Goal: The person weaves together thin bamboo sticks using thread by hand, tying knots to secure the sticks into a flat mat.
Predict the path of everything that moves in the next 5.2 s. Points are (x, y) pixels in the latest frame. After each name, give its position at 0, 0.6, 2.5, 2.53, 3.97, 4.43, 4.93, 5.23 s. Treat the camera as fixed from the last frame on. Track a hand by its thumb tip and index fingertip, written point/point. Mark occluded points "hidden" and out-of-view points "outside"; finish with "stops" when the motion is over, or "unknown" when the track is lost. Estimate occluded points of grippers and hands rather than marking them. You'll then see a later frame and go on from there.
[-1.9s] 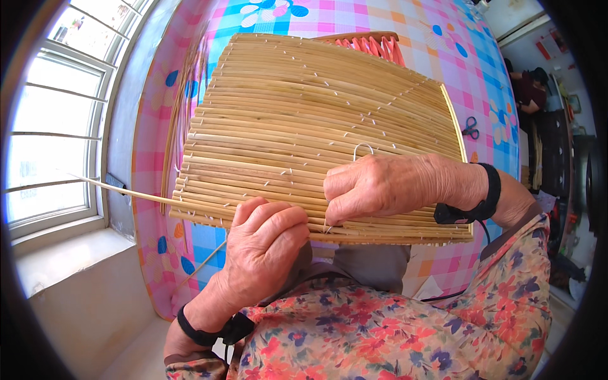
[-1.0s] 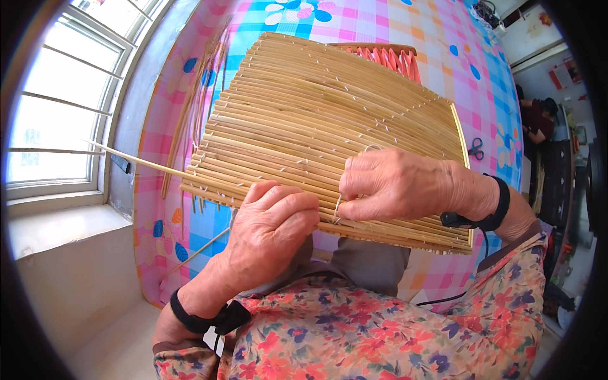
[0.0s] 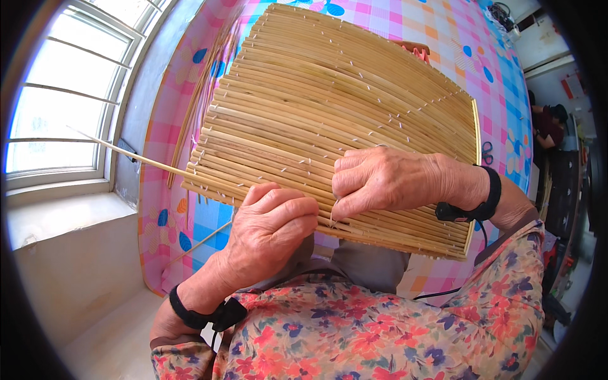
white thread with needle: (333, 211) (378, 147) (337, 199) (338, 199) (334, 221) (336, 204) (333, 216) (330, 222)
right hand: (356, 215)/(354, 212) (350, 215)/(352, 212) (371, 212)/(350, 220) (370, 213)/(350, 220) (356, 217)/(345, 218) (363, 213)/(348, 221) (359, 218)/(340, 224) (355, 219)/(352, 223)

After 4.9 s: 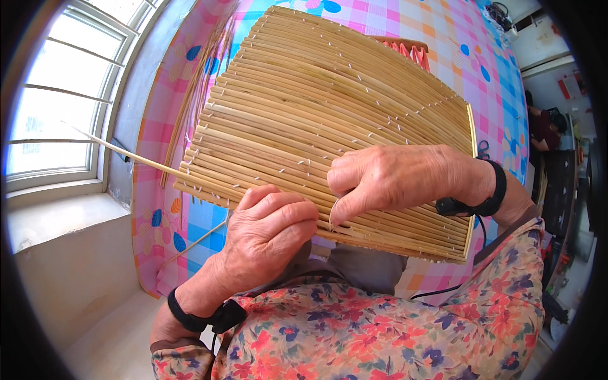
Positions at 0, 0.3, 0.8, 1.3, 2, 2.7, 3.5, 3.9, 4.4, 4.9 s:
woven bamboo stick mat: (328, 131) (325, 134) (325, 138) (326, 141) (320, 144) (325, 116) (351, 130) (361, 133) (353, 135) (355, 134)
white thread with needle: (333, 215) (330, 220) (330, 225) (332, 223) (332, 210) (366, 164) (484, 260) (357, 211) (349, 215) (342, 219)
left hand: (303, 238)/(313, 225) (301, 241)/(312, 227) (305, 237)/(311, 226) (305, 239)/(311, 230) (308, 236)/(312, 227) (316, 213)/(320, 205) (326, 194)/(326, 193) (325, 196)/(324, 193) (321, 205)/(322, 201) (320, 206)/(320, 203)
right hand: (358, 217)/(339, 223) (355, 218)/(351, 222) (347, 221)/(346, 217) (356, 222)/(340, 230) (352, 221)/(355, 214) (346, 225)/(340, 219) unknown

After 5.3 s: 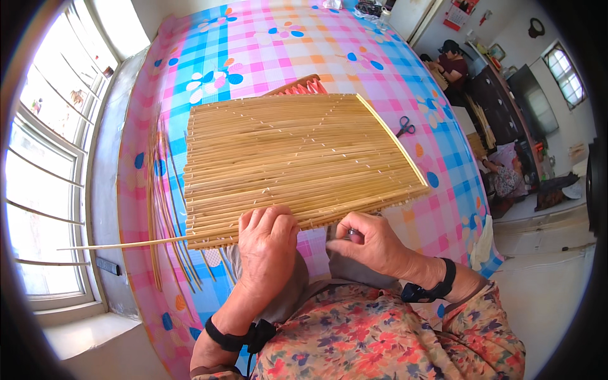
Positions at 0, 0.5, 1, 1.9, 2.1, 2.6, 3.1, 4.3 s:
woven bamboo stick mat: (290, 163) (299, 163) (303, 161) (308, 162) (311, 162) (304, 162) stops
white thread with needle: (333, 233) (378, 226) (377, 230) (367, 229) (368, 228) (365, 243) (317, 227) (359, 237)
left hand: (295, 226)/(294, 222) (296, 224)/(294, 220) (292, 224)/(290, 220) (288, 219)/(284, 216) (287, 217)/(284, 215) (294, 216)/(290, 212) (297, 218)/(292, 214) (288, 220)/(285, 209)
right hand: (332, 245)/(337, 240) (316, 253)/(311, 249) (314, 246)/(304, 241) (382, 213)/(393, 201) (382, 220)/(391, 205) (406, 266)/(400, 258) (318, 240)/(315, 236) (370, 249)/(368, 223)

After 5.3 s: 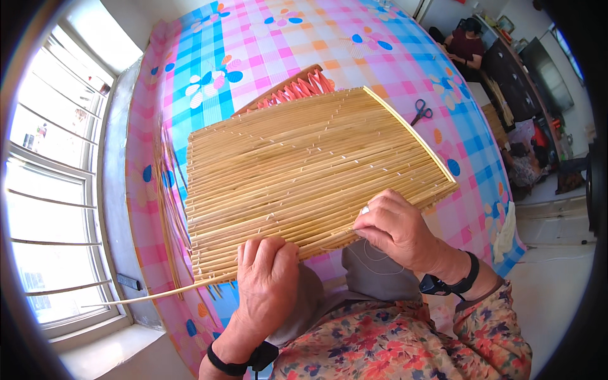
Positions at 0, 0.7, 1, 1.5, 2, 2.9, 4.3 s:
white thread with needle: (373, 258) (363, 258) (362, 259) (366, 263) (367, 280) (404, 251) (390, 252)
left hand: (291, 259)/(293, 248) (297, 267)/(297, 255) (302, 262)/(299, 250) (303, 256)/(301, 248) stops
right hand: (359, 233)/(361, 227) (348, 249)/(347, 239) (346, 245)/(345, 236) (343, 243)/(342, 234) (346, 257)/(337, 247) (342, 265)/(332, 249) (333, 265)/(330, 251)

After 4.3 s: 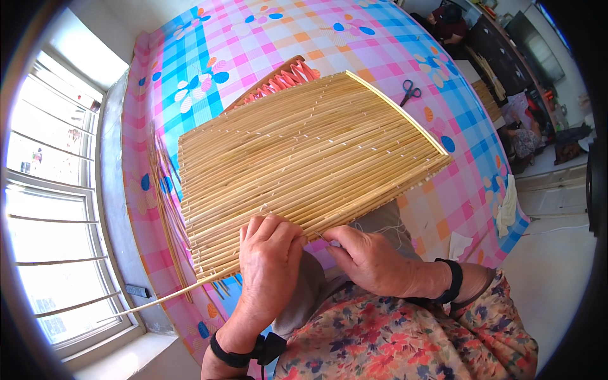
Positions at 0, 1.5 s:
white thread with needle: (388, 231) (370, 226)

